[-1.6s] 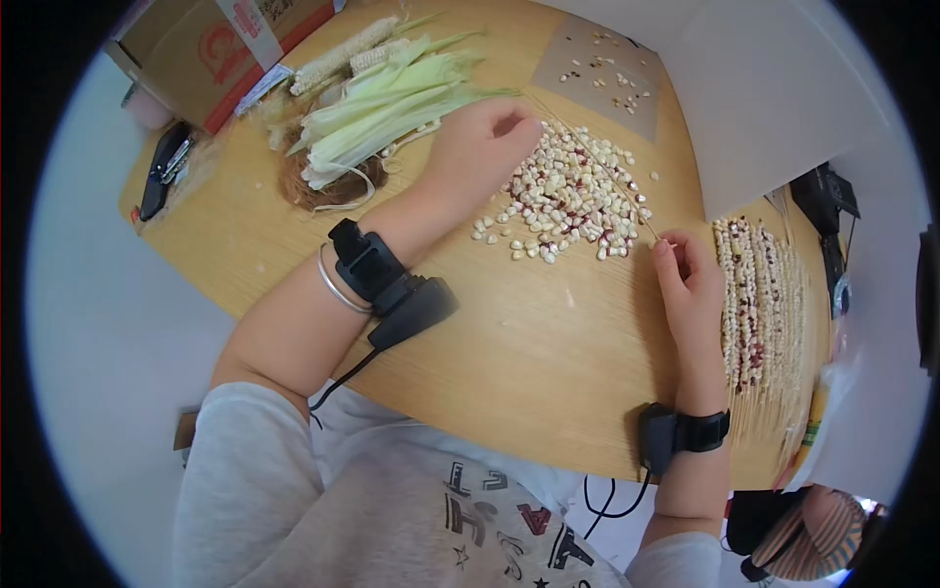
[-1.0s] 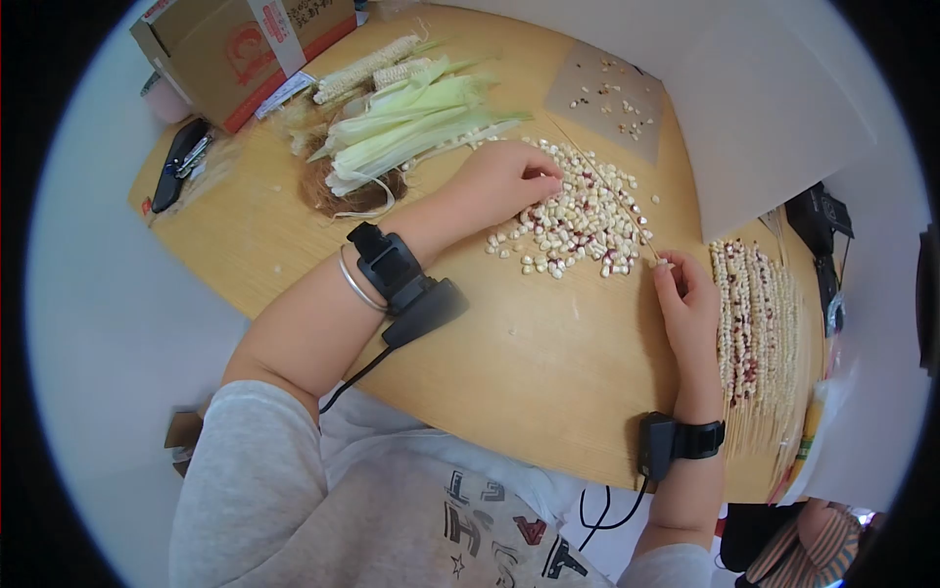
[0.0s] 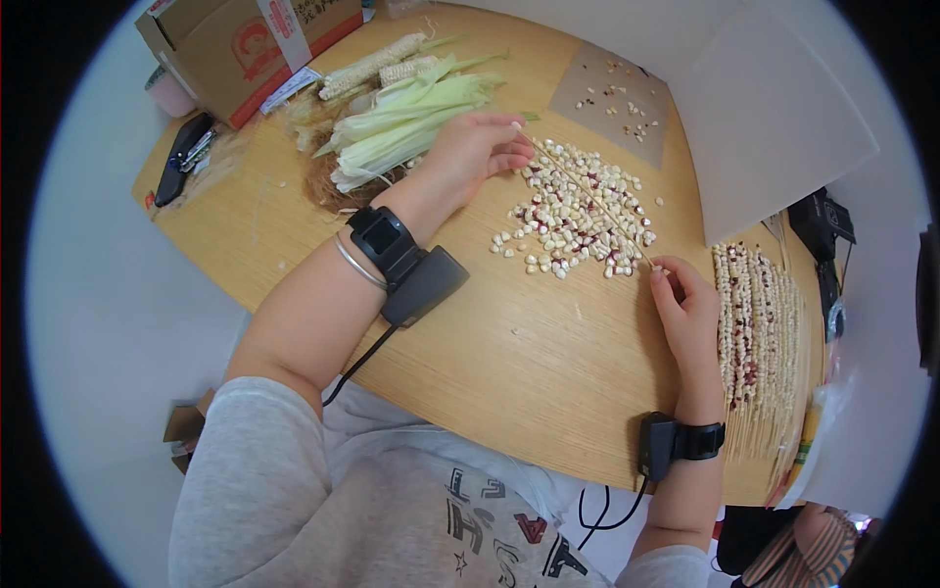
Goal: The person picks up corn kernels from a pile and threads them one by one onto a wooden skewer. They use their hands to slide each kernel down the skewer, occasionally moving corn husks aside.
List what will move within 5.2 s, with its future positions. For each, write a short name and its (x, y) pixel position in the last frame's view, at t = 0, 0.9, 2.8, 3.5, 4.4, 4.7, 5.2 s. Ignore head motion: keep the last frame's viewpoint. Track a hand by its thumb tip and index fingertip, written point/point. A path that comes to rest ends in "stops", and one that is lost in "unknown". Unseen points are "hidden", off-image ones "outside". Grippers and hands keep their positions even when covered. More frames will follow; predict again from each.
wooden skewer: (593, 196) (592, 196) (592, 195) (592, 192) (589, 182) (587, 182) (578, 176)
white corn kernel: (517, 126) (519, 124) (520, 123) (522, 122) (501, 108) (503, 106) (566, 162)
left hand: (514, 128)/(522, 123) (511, 120)/(519, 121) (512, 123)/(514, 119) (513, 118)/(522, 124) (495, 105)/(496, 112) (498, 103)/(495, 110) (554, 152)/(557, 151)

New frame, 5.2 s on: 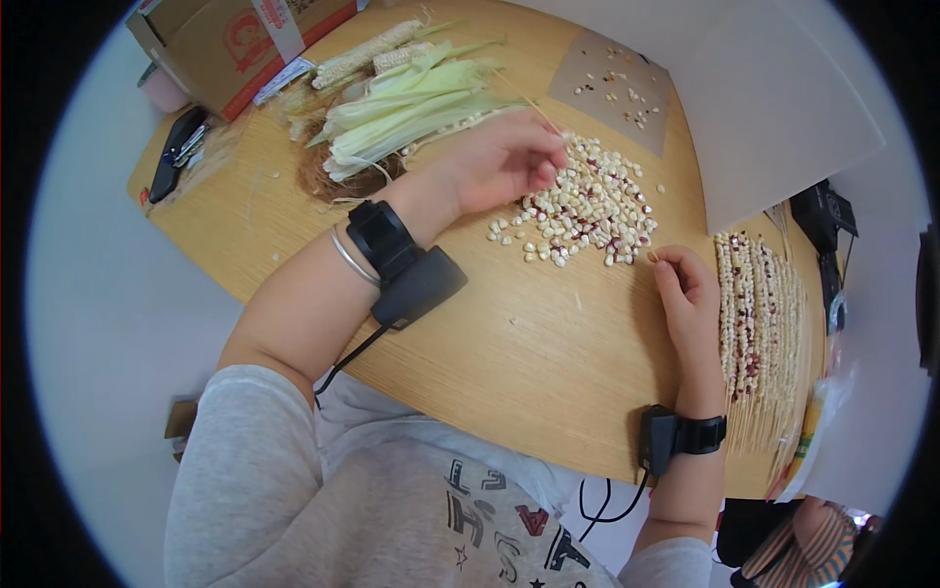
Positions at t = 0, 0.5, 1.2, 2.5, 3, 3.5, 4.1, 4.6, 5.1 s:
wooden skewer: (579, 162) (534, 168) (607, 179) (607, 187) (612, 179) (629, 165) (635, 177) (624, 185) (621, 183)
white corn kernel: (566, 147) (613, 240) hidden hidden hidden hidden hidden hidden hidden
white corn kernel: hidden hidden hidden (532, 119) (518, 105) (533, 80) (538, 89) (533, 115) (529, 103)
left hand: (553, 137)/(557, 136) (607, 243)/(605, 233) (595, 193)/(597, 185) (530, 117)/(534, 114) (505, 98)/(515, 101) (522, 75)/(535, 73) (532, 84)/(541, 84) (525, 108)/(533, 111) (518, 101)/(528, 101)
right hand: (659, 264)/(655, 259) (633, 272)/(631, 264) (656, 261)/(654, 256) (675, 258)/(673, 254) (688, 265)/(683, 262) (702, 264)/(696, 262) (704, 268)/(696, 266) (705, 271)/(699, 265) (693, 266)/(689, 261)

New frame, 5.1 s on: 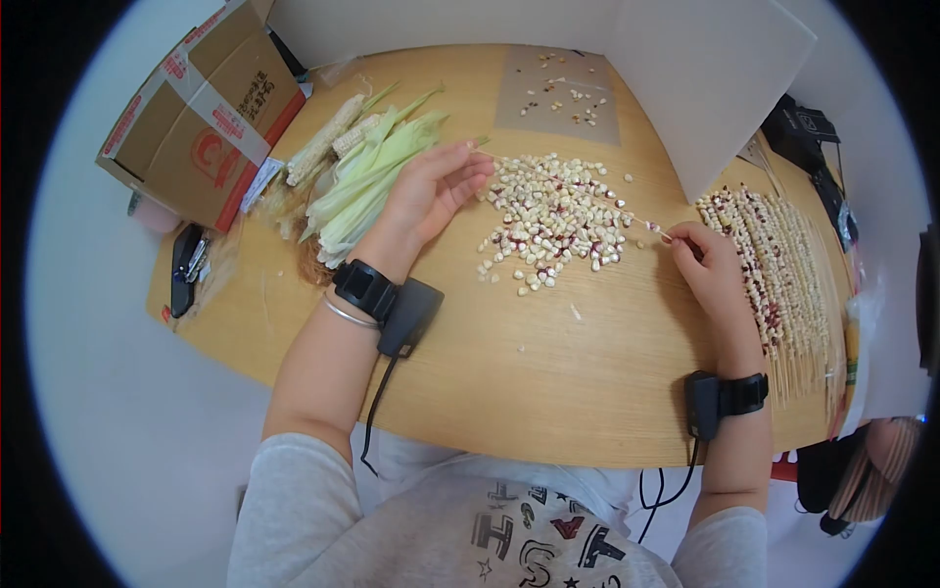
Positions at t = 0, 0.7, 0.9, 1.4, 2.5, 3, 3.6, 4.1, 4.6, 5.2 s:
wooden skewer: (582, 190) (577, 185) (573, 185) (562, 194) (498, 218) (545, 227) (560, 204) (571, 188) stops
white corn kernel: (474, 146) (474, 144) (472, 146) (524, 179) (601, 260) hidden hidden hidden hidden hidden
left hand: (463, 148)/(474, 143) (465, 144)/(471, 146) (464, 147)/(466, 150) (518, 178)/(527, 176) (600, 265)/(594, 259) (599, 244)/(592, 254) (548, 241)/(552, 225) (546, 230)/(547, 217) (532, 206)/(530, 200) (535, 217)/(529, 206)
right hand: (677, 242)/(673, 238) (678, 238)/(674, 230) (676, 240)/(674, 233) (656, 252)/(654, 244) (616, 280)/(613, 261) (622, 269)/(620, 262) unknown

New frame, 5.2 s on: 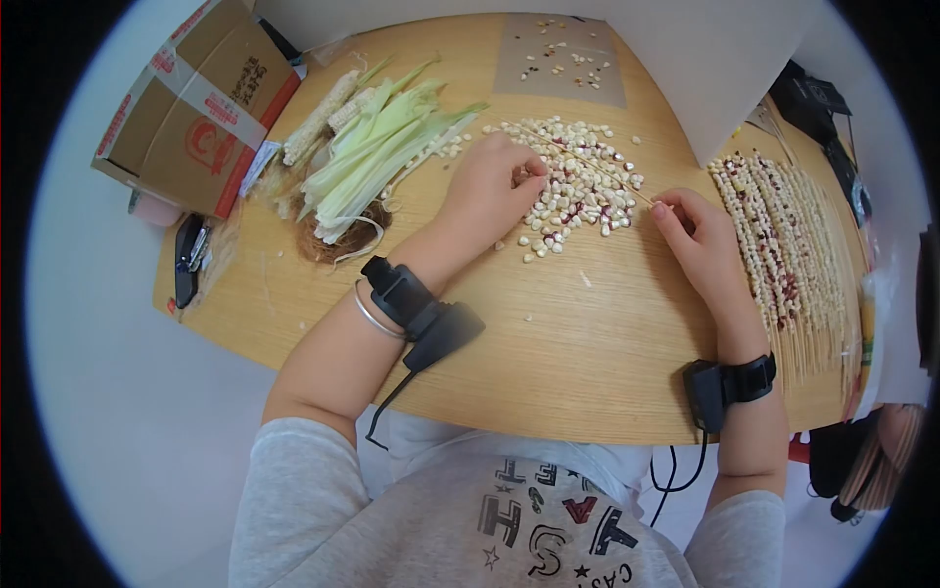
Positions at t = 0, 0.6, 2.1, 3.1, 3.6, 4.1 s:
wooden skewer: (571, 153) (570, 163) (571, 164) (554, 157) stops
white corn kernel: (546, 176) (473, 124) hidden (441, 115) (442, 113) (438, 104)
left hand: (538, 180)/(532, 170) (464, 122)/(471, 122) unknown

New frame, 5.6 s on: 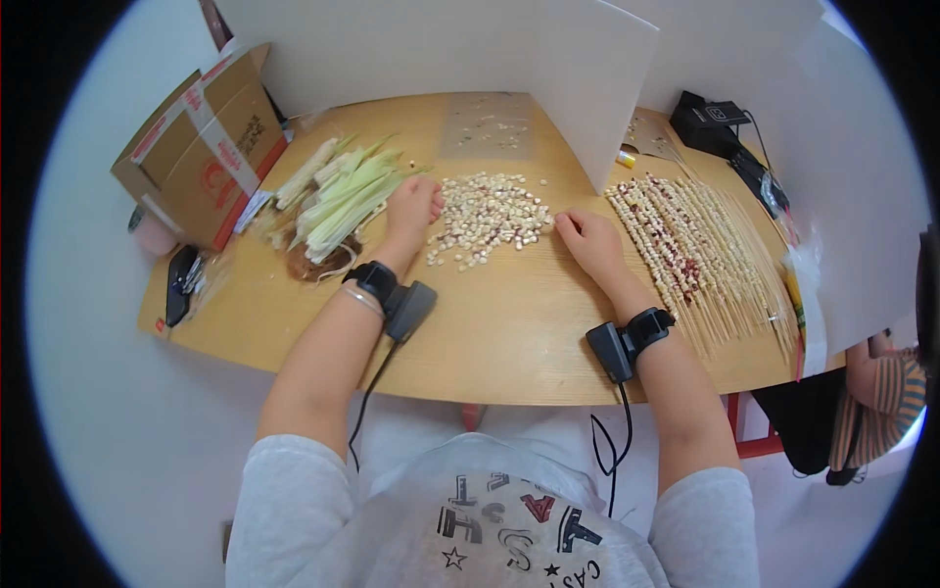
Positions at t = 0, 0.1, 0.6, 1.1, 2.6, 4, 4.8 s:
left hand: (433, 179)/(441, 190) (435, 182)/(441, 191) (427, 181)/(433, 191) (407, 172)/(424, 178) (440, 185)/(458, 190) (446, 208)/(449, 202) (463, 225)/(457, 220)
right hand: (560, 217)/(562, 225) (560, 217)/(563, 225) (561, 215)/(569, 226) (557, 225)/(564, 233) (551, 233)/(555, 239) stops

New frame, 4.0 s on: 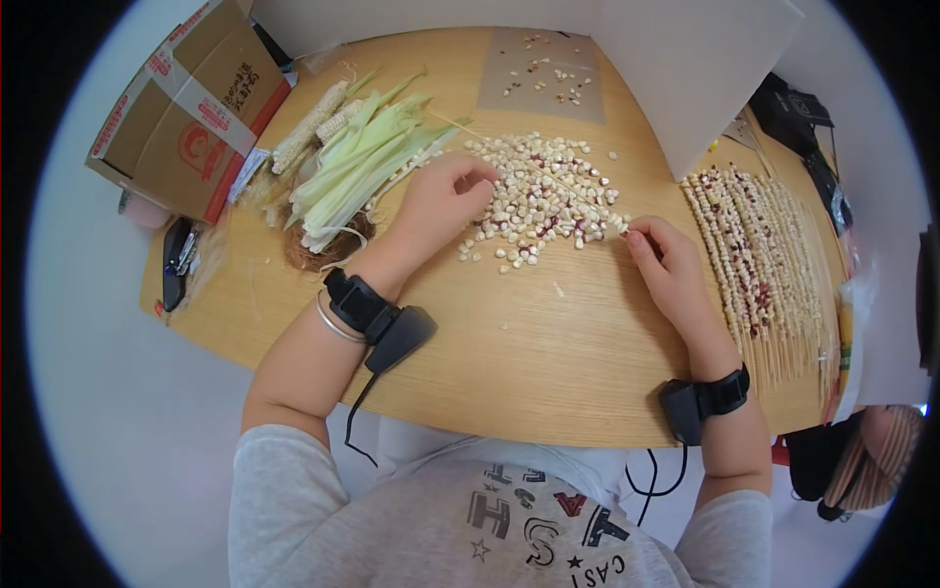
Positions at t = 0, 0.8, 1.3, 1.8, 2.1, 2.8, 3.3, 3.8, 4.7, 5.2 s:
wooden skewer: (530, 166) (536, 193) (555, 187) (550, 189) (548, 188) (542, 185) stops
white corn kernel: hidden (513, 208) (469, 161) (453, 153) stops
left hand: (487, 185)/(491, 176) (508, 209)/(501, 201) (467, 164)/(473, 155) (447, 153)/(454, 145) (449, 152)/(450, 144) (444, 151)/(437, 139) stops
right hand: (631, 237)/(629, 234) (627, 241)/(627, 237) (647, 230)/(647, 230) (649, 235)/(649, 235) stops

